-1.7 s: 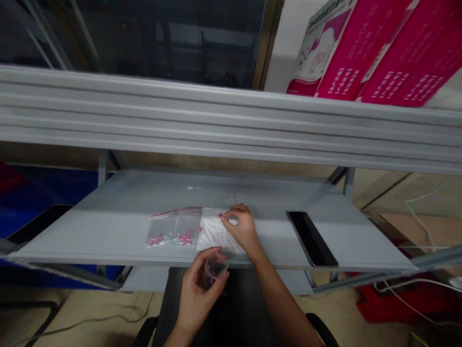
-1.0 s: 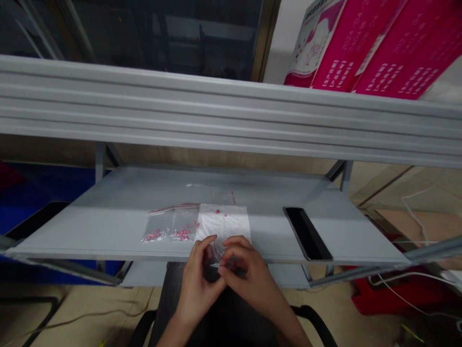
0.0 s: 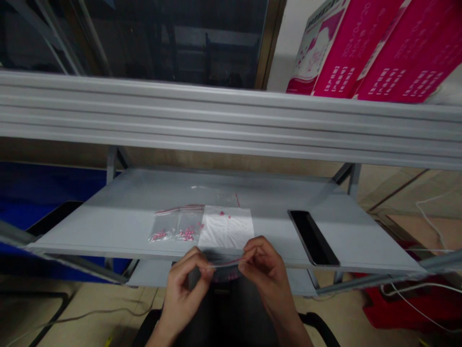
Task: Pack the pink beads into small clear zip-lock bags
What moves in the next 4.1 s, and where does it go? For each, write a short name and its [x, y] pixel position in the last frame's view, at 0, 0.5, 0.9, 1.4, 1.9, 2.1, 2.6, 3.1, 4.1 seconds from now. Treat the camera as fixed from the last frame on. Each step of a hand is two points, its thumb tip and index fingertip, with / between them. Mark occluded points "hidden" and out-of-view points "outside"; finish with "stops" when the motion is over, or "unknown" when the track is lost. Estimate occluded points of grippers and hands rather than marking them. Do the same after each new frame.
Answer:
small clear zip-lock bag: [225, 270] [226, 273] [219, 273] [194, 271] [156, 233] [162, 226] stops
small clear zip-lock bag: [226, 200] [226, 200] [226, 200] [226, 200] [226, 200] [226, 200] [226, 200] [231, 198] [229, 272]
left hand: [209, 267]/[208, 280] [220, 264]/[224, 272] [212, 262]/[213, 275] [188, 260]/[187, 271] [148, 221]/[152, 222] [160, 208]/[161, 210] [172, 198]/[171, 193] [228, 195]/[227, 194] [228, 277]/[222, 298]
right hand: [239, 262]/[244, 253] [233, 268]/[233, 265] [227, 275]/[221, 264] [204, 258]/[201, 271] [169, 218]/[162, 221] [177, 209]/[169, 211] [229, 194]/[226, 192] [243, 201]/[236, 197] [219, 289]/[225, 301]

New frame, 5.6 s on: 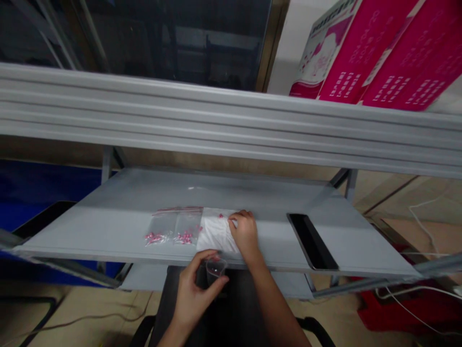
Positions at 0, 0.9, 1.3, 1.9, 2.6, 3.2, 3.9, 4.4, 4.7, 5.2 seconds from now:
small clear zip-lock bag: [215, 270] [212, 259] [211, 258] [213, 253] [211, 255] [211, 256] [210, 256] [216, 260] [222, 266] [227, 277]
pink bead: [221, 216] [220, 216] [221, 217] [217, 246] hidden hidden hidden hidden hidden hidden
pink bead: [222, 216] [222, 216] [222, 216] [222, 216] [219, 217] [213, 252] hidden hidden hidden hidden
left hand: [221, 272]/[216, 255] [220, 263]/[216, 249] [220, 262]/[216, 248] [220, 259]/[218, 247] [220, 259]/[217, 248] [220, 259]/[218, 247] [220, 259]/[217, 248] [219, 267]/[217, 248] [224, 275]/[218, 252] [216, 269]/[214, 273]
right hand: [232, 220]/[227, 221] [224, 217]/[221, 217] [224, 217]/[222, 218] [220, 243]/[219, 244] [223, 215]/[218, 219] [214, 251]/[212, 250] [221, 222]/[218, 223] [219, 266]/[217, 261] [234, 272]/[233, 274] [236, 272]/[242, 267]

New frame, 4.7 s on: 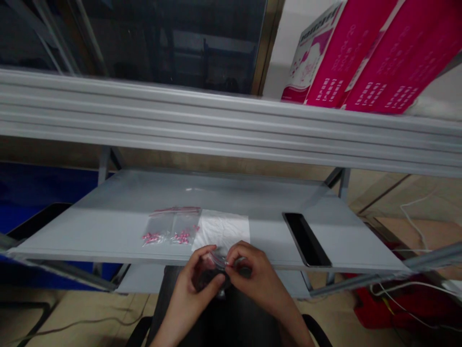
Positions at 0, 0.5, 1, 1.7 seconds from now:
small clear zip-lock bag: [218, 262] [222, 271] [218, 272] [211, 275]
left hand: [220, 272]/[215, 250] [213, 266]/[211, 270] [203, 264]/[203, 272] [206, 268]/[208, 278]
right hand: [230, 269]/[229, 271] [232, 269]/[238, 264] [235, 264]/[252, 273] [219, 268]/[231, 276]

